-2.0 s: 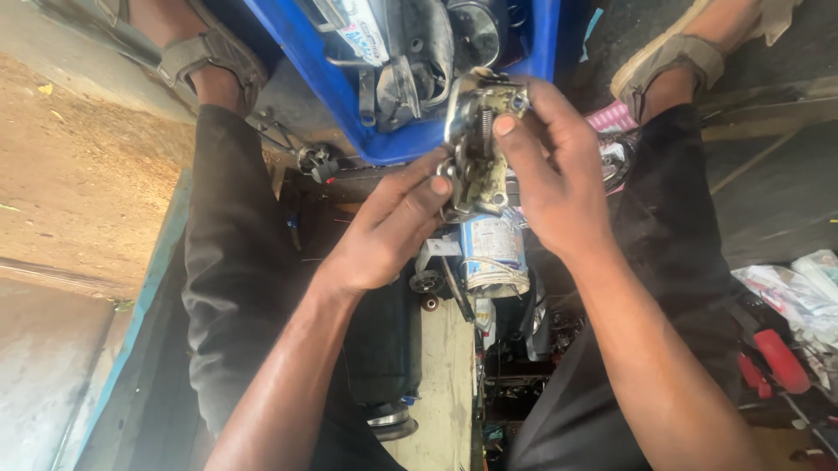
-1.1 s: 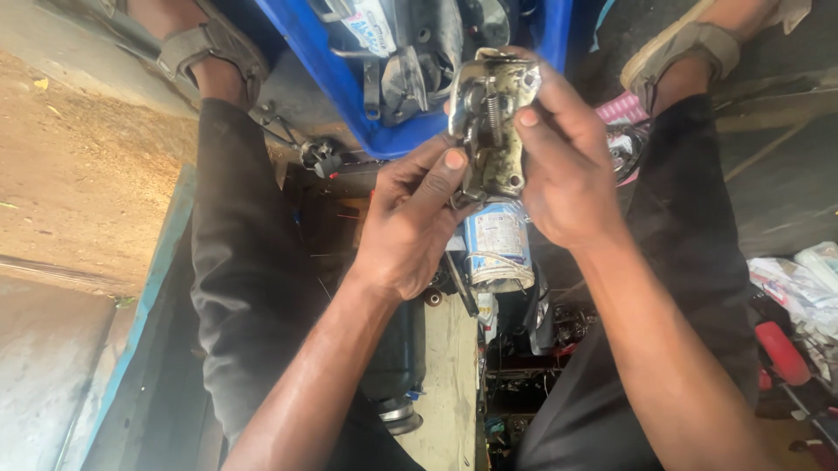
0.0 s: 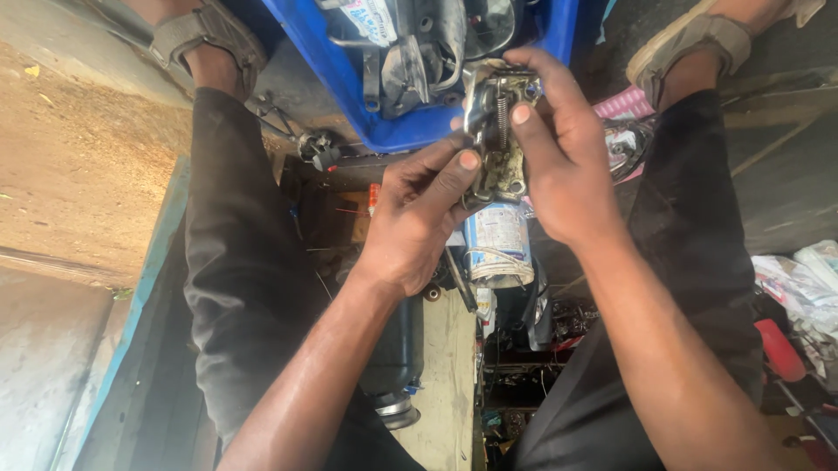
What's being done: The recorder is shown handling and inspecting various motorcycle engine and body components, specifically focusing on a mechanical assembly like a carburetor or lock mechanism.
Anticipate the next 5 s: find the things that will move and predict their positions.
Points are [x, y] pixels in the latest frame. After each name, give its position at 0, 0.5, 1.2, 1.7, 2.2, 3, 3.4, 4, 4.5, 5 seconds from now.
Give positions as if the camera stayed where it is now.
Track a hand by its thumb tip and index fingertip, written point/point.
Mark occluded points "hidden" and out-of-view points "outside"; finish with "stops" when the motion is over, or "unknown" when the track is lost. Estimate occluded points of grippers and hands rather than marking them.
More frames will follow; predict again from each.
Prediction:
metal latch mechanism with spring: [499, 133] [498, 126] [484, 137] [503, 144] [509, 266] [184, 340] outside hidden hidden hidden
left hand: [469, 159]/[494, 141] [465, 156]/[491, 128] [432, 167]/[475, 138] [453, 191]/[496, 152] [452, 297]/[503, 255] [146, 317]/[118, 259] outside unknown
right hand: [505, 113]/[503, 53] [518, 89]/[510, 47] [510, 101]/[505, 58] [535, 121]/[525, 65] [548, 267]/[540, 170] [186, 357]/[163, 318] [8, 146]/outside unknown

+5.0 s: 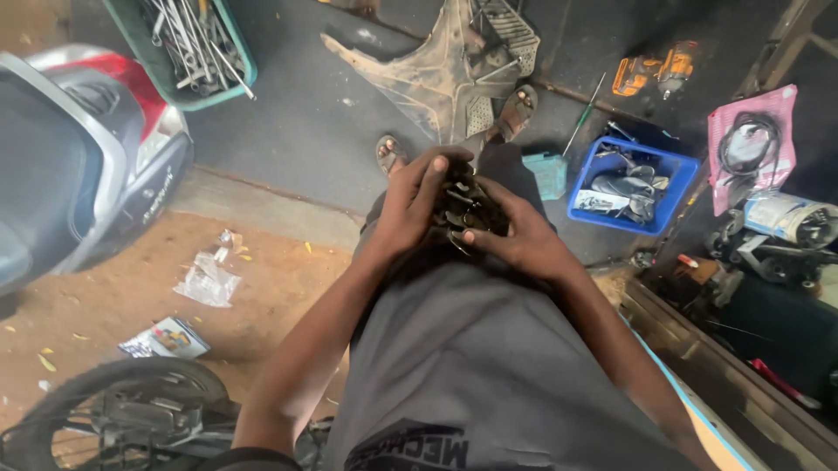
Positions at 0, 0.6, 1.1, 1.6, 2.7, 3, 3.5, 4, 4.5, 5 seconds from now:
metal latch mechanism with spring: [463, 207] [448, 213] [449, 225] [455, 229] [464, 242] [462, 223] [457, 222] [456, 222] [454, 230] [453, 232]
left hand: [445, 158]/[466, 158] [431, 191]/[441, 174] [434, 206]/[420, 197] [424, 202]/[420, 198] [421, 220]/[424, 207] [424, 220]/[416, 203] [422, 214]/[413, 199] [426, 206]/[417, 194] [443, 222]/[413, 206] [427, 221]/[411, 214]
right hand: [467, 235]/[467, 179] [449, 245]/[447, 182] [449, 244]/[447, 186] [491, 252]/[448, 193] [503, 281]/[476, 212] [493, 247]/[504, 196] [479, 258]/[485, 223] [466, 263]/[496, 232] [462, 264]/[491, 239] [460, 262]/[487, 239]

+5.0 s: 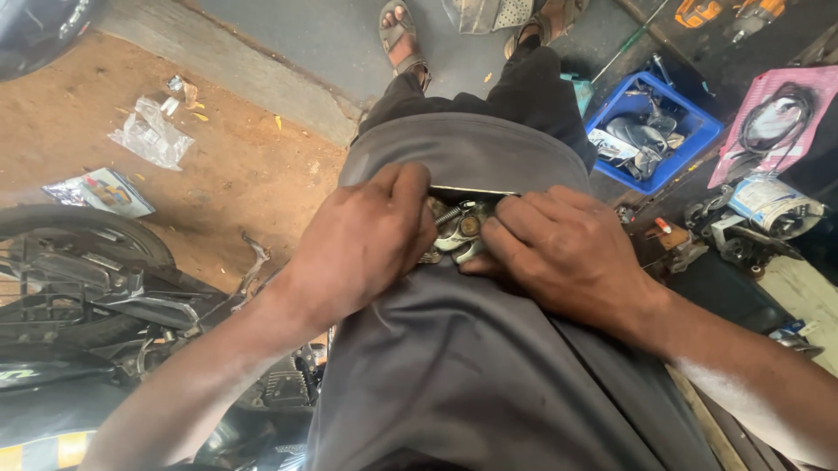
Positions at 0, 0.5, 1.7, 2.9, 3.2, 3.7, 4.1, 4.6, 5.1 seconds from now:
metal latch mechanism with spring: [462, 225] [459, 225] [466, 220] [448, 206] [484, 221] [514, 144] [507, 149] [487, 165] [483, 174]
left hand: [430, 207]/[409, 196] [426, 208]/[412, 188] [438, 206]/[434, 184] [419, 147]/[419, 121] [513, 167]/[532, 89] [509, 168]/[469, 85] [500, 200]/[466, 126] [445, 205]/[452, 139] [472, 214]/[439, 110]
right hand: [467, 264]/[505, 238] [463, 267]/[504, 241] [455, 251]/[516, 236] [496, 245]/[511, 210] [515, 229]/[503, 195] [546, 154]/[538, 109] [522, 172]/[526, 117] [515, 186]/[534, 87] [508, 204]/[515, 134]

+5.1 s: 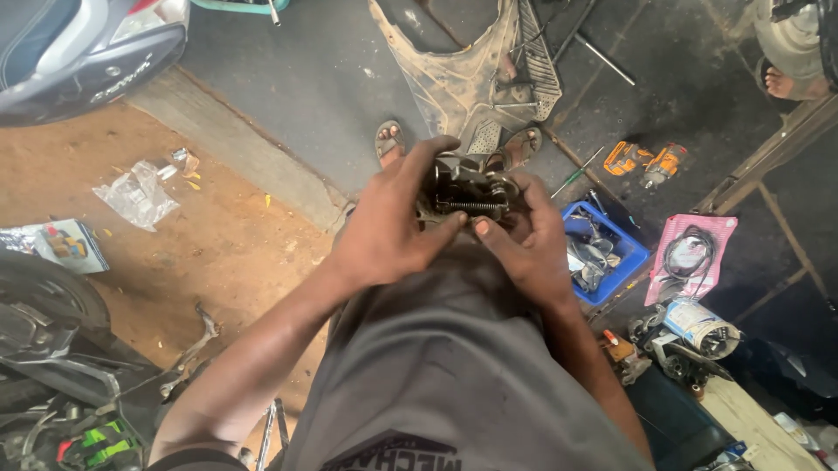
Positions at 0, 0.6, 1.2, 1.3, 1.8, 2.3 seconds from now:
metal latch mechanism with spring: [469, 194] [472, 214] [464, 232] stops
left hand: [457, 214]/[453, 137] [456, 227]/[451, 172] [448, 237]/[435, 202] [445, 224]/[427, 206] [443, 222]/[423, 208] [443, 220]/[433, 181]
right hand: [480, 224]/[493, 178] [493, 225]/[498, 196] [489, 259]/[484, 208] [487, 257]/[487, 206] [487, 257]/[480, 228] [487, 243]/[483, 224]

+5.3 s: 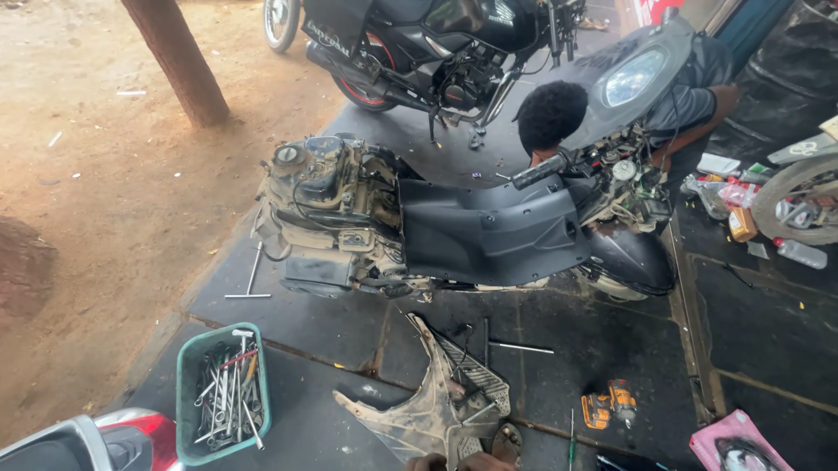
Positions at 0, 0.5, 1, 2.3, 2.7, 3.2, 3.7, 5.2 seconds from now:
metal latch mechanism with spring: hidden [450, 470] outside [439, 454] [449, 450] [446, 427] [445, 422] outside
right hand: [467, 463]/[469, 470] [473, 465]/[472, 470] outside [455, 455]/[459, 442] [461, 452]/[465, 435] [469, 428]/[468, 411] [481, 430]/[477, 397] outside

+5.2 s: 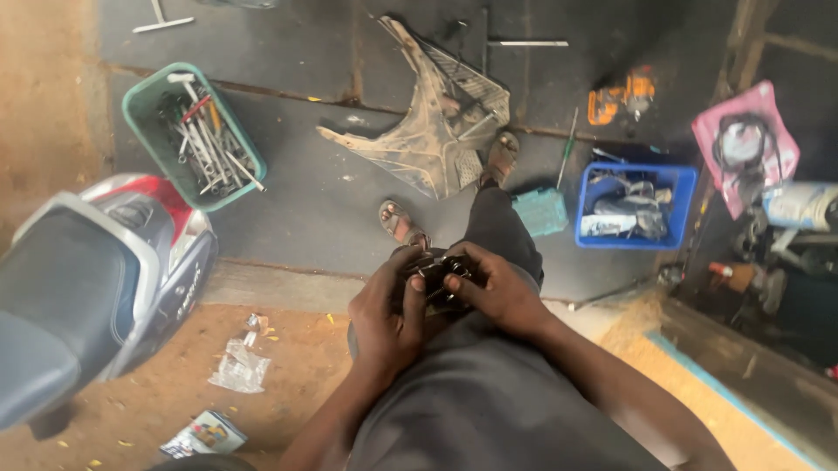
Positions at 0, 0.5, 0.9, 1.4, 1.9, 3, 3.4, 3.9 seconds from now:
metal latch mechanism with spring: [439, 280] [465, 261] [516, 265] [570, 184] [572, 156] [525, 148] [512, 128] [490, 99]
left hand: [414, 273]/[412, 245] [447, 237]/[462, 247] [535, 261]/[535, 249] [539, 131]/[585, 159] [548, 121]/[563, 161] [480, 115]/[517, 113] [440, 111]/[521, 112] [455, 111]/[484, 87]
right hand: [445, 282]/[442, 271] [470, 262]/[479, 242] [517, 274]/[519, 234] [707, 154]/[722, 135] [582, 163]/[582, 132] [538, 138]/[547, 107] [502, 171]/[540, 96] [488, 145]/[531, 81]

